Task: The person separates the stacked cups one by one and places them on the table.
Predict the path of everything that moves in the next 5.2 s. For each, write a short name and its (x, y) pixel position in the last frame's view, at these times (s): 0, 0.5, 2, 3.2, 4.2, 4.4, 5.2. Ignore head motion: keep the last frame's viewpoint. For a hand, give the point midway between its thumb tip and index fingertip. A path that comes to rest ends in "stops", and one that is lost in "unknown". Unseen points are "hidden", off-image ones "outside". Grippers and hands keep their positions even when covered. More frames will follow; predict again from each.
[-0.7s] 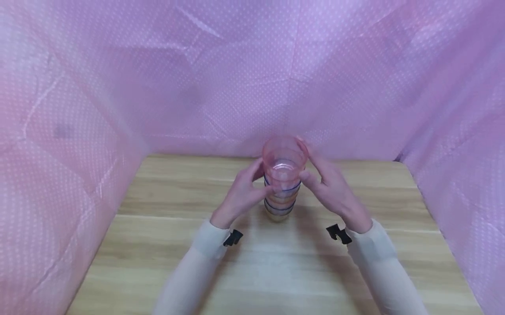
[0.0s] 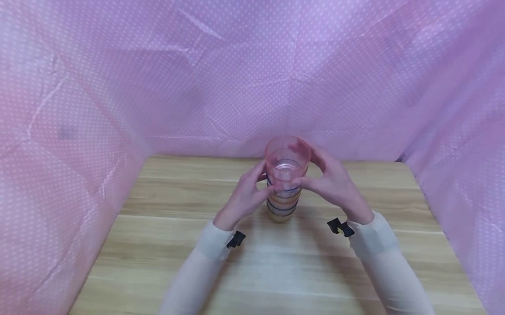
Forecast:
pink translucent plastic cup: (287, 161) (288, 161) (290, 158) (338, 174) (326, 192) (324, 192) (322, 194)
right hand: (293, 160) (291, 162) (292, 158) (344, 175) (328, 192) (327, 192) (323, 194)

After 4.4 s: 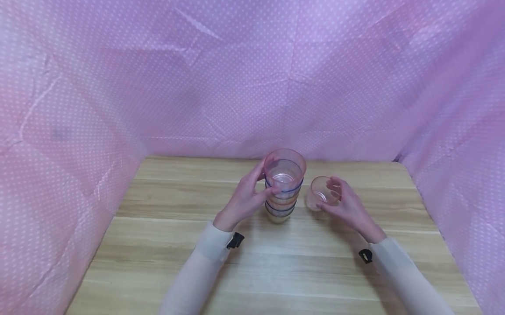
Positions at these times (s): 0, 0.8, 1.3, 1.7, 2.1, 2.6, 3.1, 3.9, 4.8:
right hand: (324, 193) (321, 195) (329, 187) (336, 180) (326, 175) (305, 171) (297, 172) (296, 171) (290, 170)

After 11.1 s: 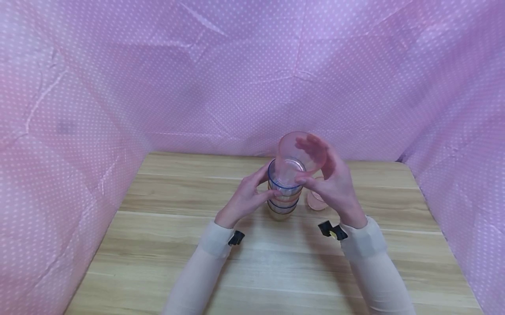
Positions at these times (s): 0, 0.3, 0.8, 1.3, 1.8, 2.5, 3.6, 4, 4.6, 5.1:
pink translucent plastic cup: (299, 157) (304, 157) (318, 156) (335, 157) (351, 160) (363, 169) (373, 179) (370, 184) (365, 190) (360, 193)
right hand: (302, 157) (305, 156) (319, 155) (337, 156) (353, 160) (365, 168) (379, 180) (377, 183) (368, 188) (364, 192)

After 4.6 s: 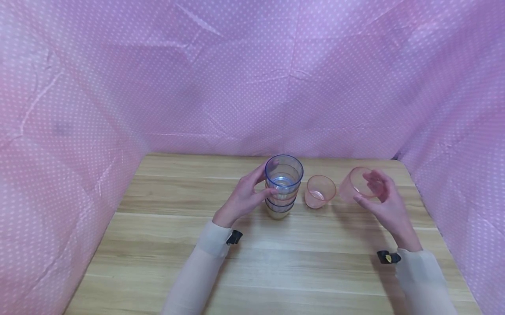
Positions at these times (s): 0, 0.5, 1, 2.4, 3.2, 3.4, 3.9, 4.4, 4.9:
pink translucent plastic cup: (361, 186) (356, 189) (353, 192) (349, 196) stops
right hand: (365, 185) (360, 189) (356, 191) (353, 195) (373, 186) (369, 186) (338, 183) (303, 177) (294, 174)

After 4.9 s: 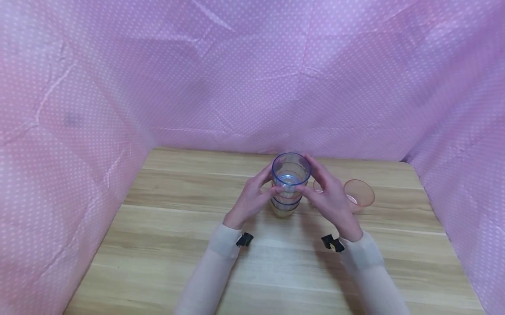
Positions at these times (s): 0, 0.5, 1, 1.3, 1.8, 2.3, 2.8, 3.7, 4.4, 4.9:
right hand: (301, 173) (300, 172) (298, 172) (296, 173) (293, 174) stops

